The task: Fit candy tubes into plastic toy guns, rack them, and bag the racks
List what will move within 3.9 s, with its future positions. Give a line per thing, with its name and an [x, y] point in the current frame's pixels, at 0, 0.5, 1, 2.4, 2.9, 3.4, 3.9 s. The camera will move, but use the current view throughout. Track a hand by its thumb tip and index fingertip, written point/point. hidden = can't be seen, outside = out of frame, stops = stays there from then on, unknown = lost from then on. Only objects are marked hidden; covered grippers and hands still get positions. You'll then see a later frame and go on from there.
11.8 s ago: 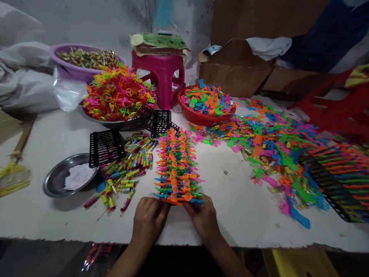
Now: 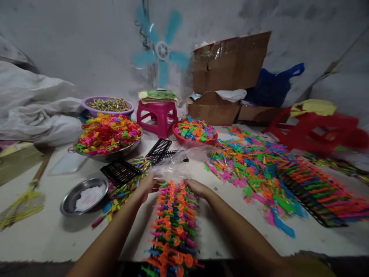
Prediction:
clear plastic bag: [176, 167] [176, 170] [171, 175] [162, 171] [163, 169] [164, 167] [166, 167]
left hand: [158, 175]/[162, 177] [166, 188]/[167, 188] [152, 200]/[149, 199] [146, 192]/[150, 189] [146, 188]/[148, 187] [144, 193]/[146, 194] [148, 197]/[145, 184]
right hand: [180, 182]/[179, 185] [184, 186]/[182, 193] [193, 208]/[196, 212] [182, 187]/[181, 191] [181, 183]/[180, 185] [184, 190]/[185, 196] [195, 197]/[191, 189]

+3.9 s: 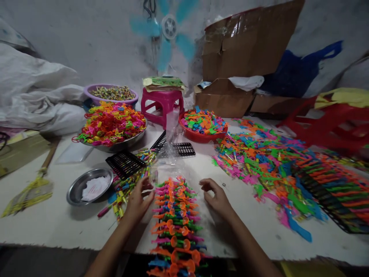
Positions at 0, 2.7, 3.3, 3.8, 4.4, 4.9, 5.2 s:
clear plastic bag: [172, 160] [181, 176] [178, 166] [179, 166] [181, 165] [184, 176] [184, 184]
left hand: [153, 190]/[150, 177] [162, 200]/[161, 203] [161, 178]/[160, 184] [160, 182]/[157, 189] [164, 186]/[163, 193] [160, 203]/[161, 208] [157, 219]/[155, 228]
right hand: [204, 193]/[199, 184] [196, 204]/[195, 200] [191, 176]/[192, 181] [195, 179]/[197, 187] [196, 182]/[196, 188] [206, 207]/[203, 210] [206, 217]/[205, 225]

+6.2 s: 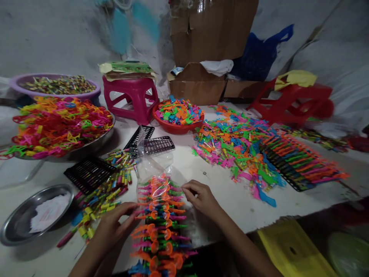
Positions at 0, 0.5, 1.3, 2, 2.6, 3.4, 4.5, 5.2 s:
black rack of colorful toy guns: [160, 226] [160, 226] [160, 226] [165, 252] [166, 245] [164, 244] [173, 251] [170, 240]
clear plastic bag: [157, 171] [159, 195] [150, 185] [158, 218] [159, 215] [159, 215] [168, 217] [166, 213]
left hand: [136, 213]/[137, 207] [129, 241]/[134, 245] [129, 231]/[131, 236] unknown
right hand: [186, 190]/[181, 190] [196, 229]/[193, 236] [178, 210]/[174, 212] [202, 267]/[200, 274] [202, 236]/[198, 239] [201, 233]/[196, 236] [209, 256]/[207, 261] [207, 241]/[197, 229]

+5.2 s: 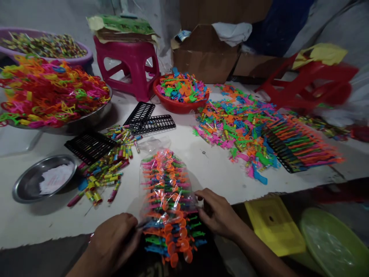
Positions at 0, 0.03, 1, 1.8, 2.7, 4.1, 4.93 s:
black rack of colorful toy guns: [168, 205] [168, 204] [173, 214] [172, 167] [175, 171] [157, 156] [173, 162]
clear plastic bag: [165, 183] [165, 183] [173, 198] [172, 161] [175, 166] [158, 154] [172, 162]
right hand: [201, 207]/[193, 197] [200, 206]/[191, 196] [209, 232]/[211, 244] [200, 171]/[196, 170] [188, 217]/[184, 210] [187, 173]/[187, 182] [200, 192]/[189, 191]

